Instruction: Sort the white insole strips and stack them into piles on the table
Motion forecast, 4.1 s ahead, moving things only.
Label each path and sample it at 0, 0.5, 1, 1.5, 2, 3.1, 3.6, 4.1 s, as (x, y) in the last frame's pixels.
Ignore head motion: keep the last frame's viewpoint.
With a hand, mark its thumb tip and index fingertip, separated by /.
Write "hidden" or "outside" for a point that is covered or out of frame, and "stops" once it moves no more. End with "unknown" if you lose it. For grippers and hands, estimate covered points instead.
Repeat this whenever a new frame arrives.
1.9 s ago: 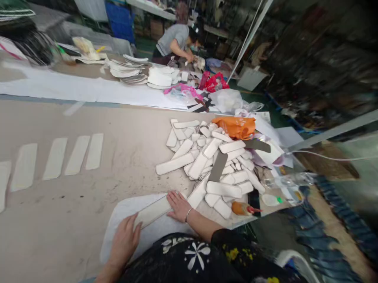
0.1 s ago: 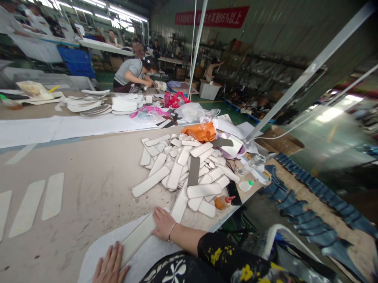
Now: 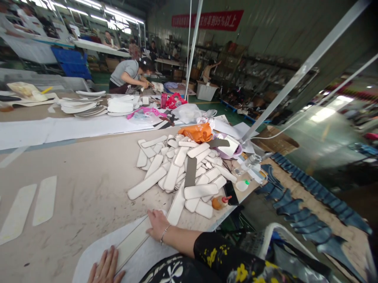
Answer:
white insole strip with backing: (132, 242) (133, 242) (166, 167) (176, 154) stops
white strip with olive backing: (176, 205) (176, 205) (176, 205) (180, 208) (191, 193) (185, 202) stops
right hand: (146, 231)/(149, 211) (150, 230)/(152, 215) (178, 181)/(176, 178) (180, 204)/(175, 206) (191, 199)/(184, 196) unknown

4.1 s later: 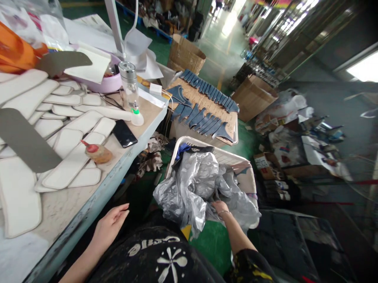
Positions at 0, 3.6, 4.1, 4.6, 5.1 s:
gray plastic bag: (202, 191) (181, 227) hidden hidden hidden
stack of beige strips: hidden (174, 185) outside outside outside
left hand: (130, 212)/(129, 207) outside unknown
right hand: (213, 201)/(215, 206) (174, 179)/(179, 169) outside unknown

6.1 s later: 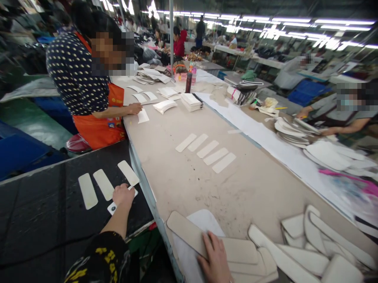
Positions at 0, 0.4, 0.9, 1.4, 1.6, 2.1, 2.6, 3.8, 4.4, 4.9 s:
beige backing strip: (190, 234) (192, 222) stops
white insole strip: (128, 173) (128, 171) (127, 169) (162, 209) (188, 234) (184, 242) (179, 239) (188, 220) stops
left hand: (133, 186)/(129, 185) (137, 181)/(135, 181) (128, 172)/(124, 172) (160, 222)/(157, 218) (177, 238)/(174, 234) (175, 244)/(175, 242) (170, 236)/(171, 236) (169, 209)/(166, 213) stops
right hand: (203, 256)/(203, 235) (208, 259)/(204, 236) (202, 240)/(197, 225) (215, 236)/(212, 229) (226, 243)/(216, 238) (220, 248)/(214, 247) (213, 244)/(211, 245) (214, 234)/(213, 239) (214, 235)/(212, 237) (215, 236)/(212, 236)

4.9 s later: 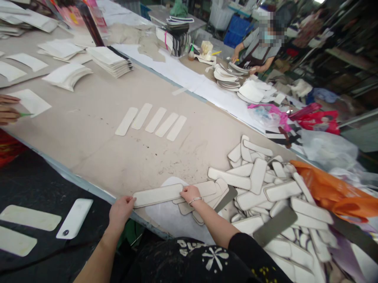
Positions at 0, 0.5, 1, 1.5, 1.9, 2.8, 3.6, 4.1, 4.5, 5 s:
beige backing strip: (158, 197) (158, 197) (158, 197) (155, 196) (155, 196) (157, 196) (157, 197) (161, 196) (166, 194) (170, 193)
white insole strip: (158, 195) (159, 195) (159, 195) (156, 196) (157, 195) (159, 196) (159, 195) (162, 195) (166, 192) (168, 189)
left hand: (135, 198)/(133, 203) (134, 198)/(129, 202) (134, 198)/(130, 203) (134, 199)/(131, 203) (134, 199)/(131, 203) (134, 198)/(131, 203) (159, 203)/(157, 190) (156, 202)/(152, 189) (156, 200)/(153, 188) (161, 203)/(157, 190)
right hand: (184, 194)/(182, 194) (182, 193)/(183, 196) (182, 192)/(185, 194) (163, 194)/(162, 188) (170, 189)/(171, 190) (148, 218)/(147, 196) (173, 203)/(174, 185) (172, 202)/(175, 185) (177, 189)/(180, 180) (189, 189)/(192, 190)

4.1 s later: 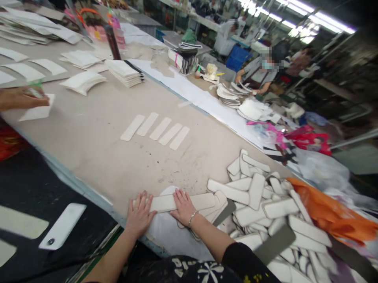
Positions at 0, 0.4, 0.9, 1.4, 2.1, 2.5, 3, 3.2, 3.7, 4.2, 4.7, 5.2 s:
beige backing strip: (161, 204) (164, 201) (167, 199) (306, 214) hidden hidden hidden hidden hidden hidden hidden hidden
white insole strip: (161, 204) (165, 201) (168, 198) (307, 214) hidden hidden hidden hidden hidden hidden hidden hidden
beige backing strip: (201, 202) (201, 202) (201, 202) (199, 205) (168, 191) stops
white insole strip: (180, 138) (180, 138) (180, 138) (180, 138) (180, 138) (181, 137) (184, 138) (190, 154) (178, 206) (164, 200) (166, 190) (166, 190)
left hand: (154, 211)/(152, 196) (154, 209)/(152, 195) (160, 212)/(157, 198) (178, 209)/(179, 202) (158, 171)/(158, 170) (176, 152)/(174, 151) (179, 151)/(178, 153) (179, 164)/(178, 168) (161, 215)/(158, 218) (141, 205)/(139, 210) (143, 192)/(143, 196) (145, 191)/(144, 195)
right hand: (171, 212)/(175, 194) (176, 198)/(180, 190) (189, 200)/(191, 200) (274, 223)/(275, 225) (183, 206)/(182, 192) (181, 208)/(181, 194) (186, 202)/(186, 190) (202, 184)/(202, 180) (193, 194)/(192, 199) (188, 195)/(189, 197) (187, 188)/(188, 192) (187, 188)/(188, 192)

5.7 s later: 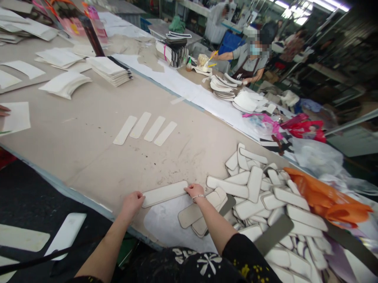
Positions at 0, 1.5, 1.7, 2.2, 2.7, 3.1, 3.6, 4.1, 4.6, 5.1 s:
beige backing strip: (165, 194) (165, 194) (166, 193) (164, 193) (167, 192) (167, 193) (170, 192) (262, 191) (264, 185) hidden
white insole strip: (165, 193) (165, 193) (166, 192) (165, 192) (167, 191) (167, 192) (170, 191) (263, 190) (264, 184) hidden
beige backing strip: (196, 211) (196, 211) (196, 211) (196, 211) (196, 211) (196, 211) (196, 211) (200, 208) (180, 202) (173, 201)
left hand: (143, 197)/(142, 200) (144, 196)/(140, 200) (144, 196)/(140, 200) (141, 197)/(138, 195) (169, 197)/(165, 184) (159, 201)/(154, 187) (159, 200)/(154, 187) (185, 220)/(185, 210) (165, 207)/(166, 205) (164, 153)/(160, 150)
right hand: (186, 189)/(187, 191) (183, 188)/(187, 185) (156, 211)/(158, 192) (179, 195)/(181, 180) (178, 196)/(181, 181) unknown

